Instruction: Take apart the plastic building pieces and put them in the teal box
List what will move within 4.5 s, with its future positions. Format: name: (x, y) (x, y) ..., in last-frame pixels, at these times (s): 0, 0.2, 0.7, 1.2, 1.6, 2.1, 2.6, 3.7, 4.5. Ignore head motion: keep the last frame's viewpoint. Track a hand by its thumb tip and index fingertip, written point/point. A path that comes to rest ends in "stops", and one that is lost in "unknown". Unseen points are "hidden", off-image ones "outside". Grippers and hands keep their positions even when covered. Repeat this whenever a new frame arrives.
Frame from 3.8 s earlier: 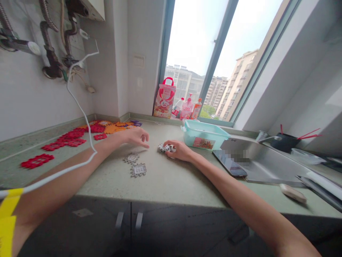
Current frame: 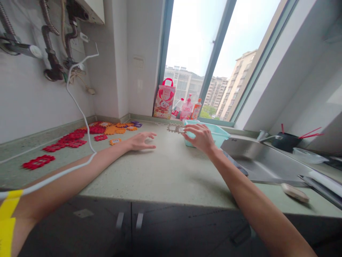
grey window building piece: (176, 129) (197, 118) hidden hidden hidden hidden hidden hidden hidden
grey frame building piece: (175, 128) (196, 117) hidden hidden hidden hidden hidden hidden hidden
bunch of red building pieces: (71, 141) (71, 141) (71, 141) (71, 141) (71, 141) (71, 141) (71, 141) (86, 133) (85, 152)
left hand: (155, 148)/(156, 137) (155, 147)/(155, 138) (155, 147)/(154, 139) (154, 146)/(154, 140) (150, 140)/(147, 135) (143, 133)/(137, 127) (143, 133)/(143, 129) (104, 132)/(100, 126) (99, 154)/(98, 144)
right hand: (185, 133)/(184, 132) (202, 124)/(204, 121) (212, 123)/(216, 116) (195, 130)/(192, 127) (174, 151)/(170, 149) stops

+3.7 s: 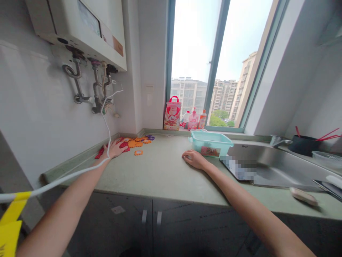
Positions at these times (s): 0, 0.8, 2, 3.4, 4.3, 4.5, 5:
bunch of red building pieces: (115, 148) (117, 163) (171, 159) stops
left hand: (128, 146)/(125, 141) (128, 163)/(125, 156) (139, 135)/(137, 132) (118, 136)/(119, 137) (128, 143)/(125, 144) (126, 145)/(123, 145) (125, 146)/(124, 145)

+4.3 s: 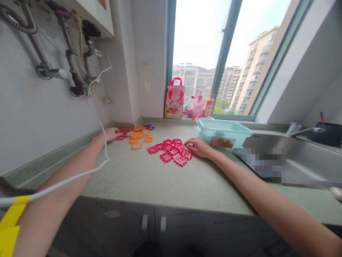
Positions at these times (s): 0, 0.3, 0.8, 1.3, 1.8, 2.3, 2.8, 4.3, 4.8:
blue building piece: (123, 134) (123, 134) (118, 135) (113, 140) (172, 151) (232, 109) hidden hidden hidden
left hand: (122, 134)/(118, 135) (120, 136)/(117, 136) (119, 138)/(118, 136) (120, 138)/(116, 136) (171, 153)/(175, 144) (120, 131)/(119, 126) (117, 134)/(119, 128) unknown
right hand: (189, 147)/(184, 146) (189, 146)/(184, 146) (190, 147)/(185, 146) (191, 146)/(185, 143) (176, 147)/(174, 148) (231, 115)/(229, 114) (218, 124)/(213, 121) (209, 130)/(203, 128) (208, 130)/(202, 129)

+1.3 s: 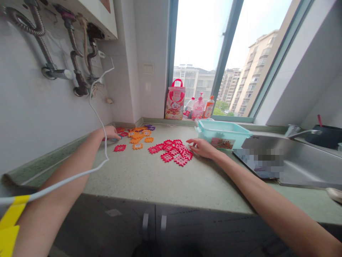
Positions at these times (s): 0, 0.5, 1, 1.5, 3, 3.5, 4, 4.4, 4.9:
blue building piece: (114, 139) (173, 151) (231, 110) hidden hidden hidden hidden hidden hidden
left hand: (122, 138)/(117, 136) (172, 153)/(176, 144) (121, 131)/(120, 126) (118, 133)/(120, 128) unknown
right hand: (191, 147)/(185, 143) (177, 147)/(175, 148) (231, 116)/(229, 115) (218, 125)/(213, 122) (209, 131)/(204, 129) (208, 131)/(203, 130) (207, 131)/(202, 131) (205, 132)/(200, 131) (190, 143)/(185, 142)

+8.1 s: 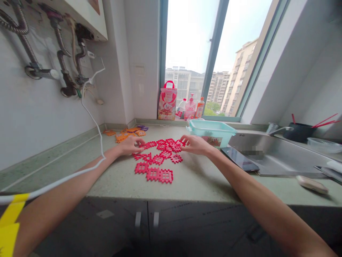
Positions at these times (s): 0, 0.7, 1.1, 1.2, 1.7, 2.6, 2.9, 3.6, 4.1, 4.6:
bunch of red building pieces: (175, 146) (173, 145) (177, 156) (176, 156) (168, 162) (199, 120) (216, 118) hidden hidden hidden
red building piece: (149, 145) (148, 146) (148, 146) (148, 147) (145, 147) (143, 146) (142, 146) (150, 144) (161, 147) (164, 149)
left hand: (143, 149)/(144, 146) (148, 149)/(147, 146) (146, 149)/(146, 145) (146, 150)/(146, 145) (141, 150)/(143, 145) (139, 149)/(143, 145) (139, 149)/(142, 144) (150, 149)/(154, 140) (159, 153)/(161, 142) (160, 154)/(162, 144)
right hand: (180, 149)/(181, 144) (177, 149)/(179, 145) (184, 160)/(179, 157) (182, 162)/(177, 158) (172, 168)/(170, 163) (197, 126)/(198, 121) (211, 121)/(215, 119) (166, 153)/(164, 143) (163, 154)/(162, 149) (162, 155)/(161, 151)

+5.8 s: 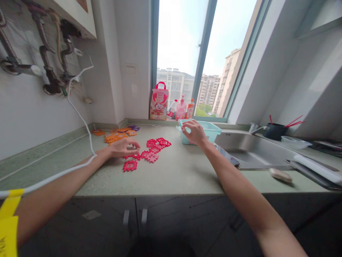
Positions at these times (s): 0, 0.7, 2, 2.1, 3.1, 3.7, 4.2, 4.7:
red building piece: (165, 143) (165, 146) (187, 115) (193, 113) hidden hidden hidden hidden
red building piece: (134, 155) (135, 149) (139, 145) (139, 145) (138, 147) (139, 143) (144, 140) (141, 144)
red building piece: hidden hidden (166, 146) (166, 146) (167, 146) (166, 141) (156, 141) (153, 143)
left hand: (139, 152)/(139, 150) (139, 146)/(140, 146) (141, 148)/(143, 146) (141, 148)/(142, 146) (141, 148)/(139, 148) (142, 147)/(143, 143) (144, 146)/(147, 140) (143, 146)/(147, 145)
right hand: (183, 128)/(181, 130) (165, 149)/(161, 148) (185, 121)/(187, 121) (191, 119)/(192, 119) (167, 149)/(167, 148) (168, 147)/(164, 141) (159, 147)/(154, 142) (157, 149)/(152, 144)

